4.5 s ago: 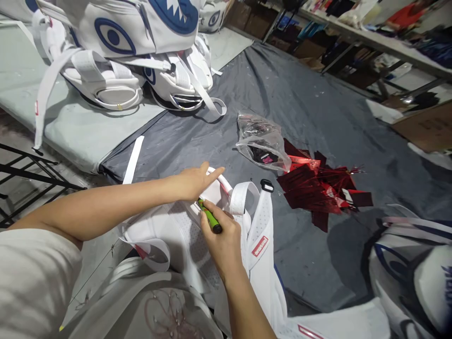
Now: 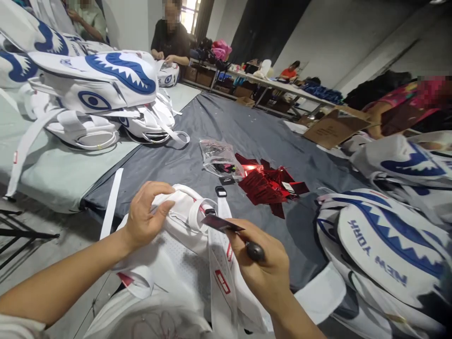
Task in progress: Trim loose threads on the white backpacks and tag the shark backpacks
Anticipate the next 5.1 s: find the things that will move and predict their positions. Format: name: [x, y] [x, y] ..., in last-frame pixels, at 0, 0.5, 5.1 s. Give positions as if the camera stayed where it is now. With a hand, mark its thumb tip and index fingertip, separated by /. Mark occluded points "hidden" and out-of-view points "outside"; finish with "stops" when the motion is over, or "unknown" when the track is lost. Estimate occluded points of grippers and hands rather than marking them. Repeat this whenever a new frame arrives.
green thread trimmer pen: [251, 249] [199, 229] hidden
black card tag: [222, 224] [187, 220] hidden
left hand: [175, 203]/[177, 195] [168, 226]/[169, 218] [167, 143]/[161, 141]
right hand: [222, 233]/[212, 229] [204, 230]/[193, 226] unknown

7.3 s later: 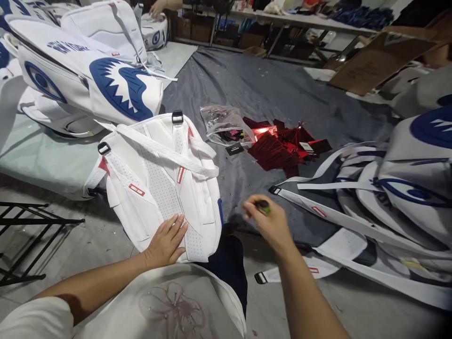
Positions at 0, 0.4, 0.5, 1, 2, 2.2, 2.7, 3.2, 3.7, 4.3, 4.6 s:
white shark backpack: [166, 186] [167, 191] [167, 196] [173, 208] [205, 231] [208, 226] [199, 214] [197, 206] [193, 196] [191, 193] [190, 191]
green thread trimmer pen: [262, 206] [250, 229] [180, 234] [230, 207] [262, 229] [267, 233] [291, 242] [268, 203] [262, 198] [256, 193] [259, 192]
left hand: [183, 248]/[187, 226] [170, 177]/[172, 171] [173, 166]/[180, 156] [187, 144]/[182, 139] [219, 208]/[213, 192] [197, 187]/[192, 174] [228, 209]/[224, 195] [234, 206]/[221, 196] stops
right hand: [244, 204]/[245, 209] [244, 230]/[242, 216] [188, 231]/[176, 213] [231, 204]/[234, 193] unknown

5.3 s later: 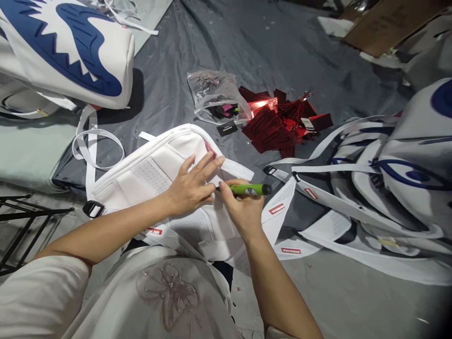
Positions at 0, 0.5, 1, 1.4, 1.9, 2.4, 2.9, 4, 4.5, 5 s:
white shark backpack: [173, 193] [175, 209] [181, 216] [179, 209] [176, 209] [174, 207] [173, 207] [172, 205] [173, 204] [176, 206]
green thread trimmer pen: [245, 189] [220, 218] [211, 228] [222, 206] [204, 186] [204, 188] stops
left hand: [215, 197]/[209, 188] [196, 204]/[184, 198] [192, 172]/[222, 131] [185, 171]/[215, 134] [188, 165]/[203, 130] [187, 161]/[203, 130] [187, 157]/[202, 130] [188, 156]/[201, 131] [188, 156]/[201, 131] [188, 159]/[202, 131]
right hand: [225, 182]/[224, 186] [206, 200]/[204, 186] [200, 211]/[193, 203] [207, 199]/[205, 184] [197, 188]/[197, 181] [198, 189]/[190, 182] [202, 188]/[189, 187] [203, 189]/[190, 187] [200, 191]/[191, 187] [199, 190]/[190, 186]

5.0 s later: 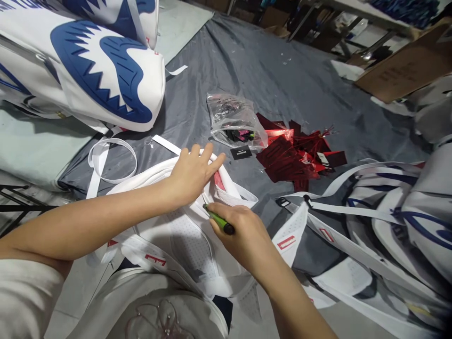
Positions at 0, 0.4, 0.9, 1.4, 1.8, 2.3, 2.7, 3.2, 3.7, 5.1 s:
white shark backpack: [184, 231] [184, 238] [189, 242] [188, 235] [185, 224] [181, 223] [181, 225] [180, 224] [176, 220] [179, 217]
green thread trimmer pen: [220, 220] [208, 220] [202, 208] [203, 204] [195, 196] [193, 195] [197, 199] [196, 198] [195, 197] [258, 145]
left hand: [202, 181]/[221, 154] [177, 189]/[213, 142] [181, 177]/[205, 145] [178, 176]/[202, 142] stops
right hand: [212, 218]/[202, 212] [204, 219]/[195, 204] [197, 207]/[192, 193] [195, 203]/[192, 190] [191, 193]/[185, 185] [191, 193]/[186, 186] [191, 196]/[189, 185] [193, 196]/[190, 186] [192, 197]/[186, 186] [257, 157]/[250, 149]

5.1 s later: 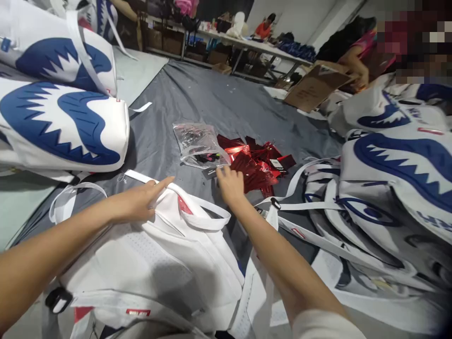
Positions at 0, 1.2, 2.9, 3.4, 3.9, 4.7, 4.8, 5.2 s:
white shark backpack: [159, 259] [148, 311] [174, 309] hidden hidden outside stops
white shark backpack: [92, 32] [92, 32] [92, 32] [92, 32] [213, 143] [181, 196] [174, 208] [174, 227]
green thread trimmer pen: [222, 168] [180, 232] [272, 308] hidden hidden hidden [437, 209] [259, 228]
left hand: [152, 211]/[172, 179] [146, 223]/[154, 188] unknown
right hand: [223, 179]/[217, 172] [179, 235]/[167, 230] [242, 327]/[241, 282] unknown

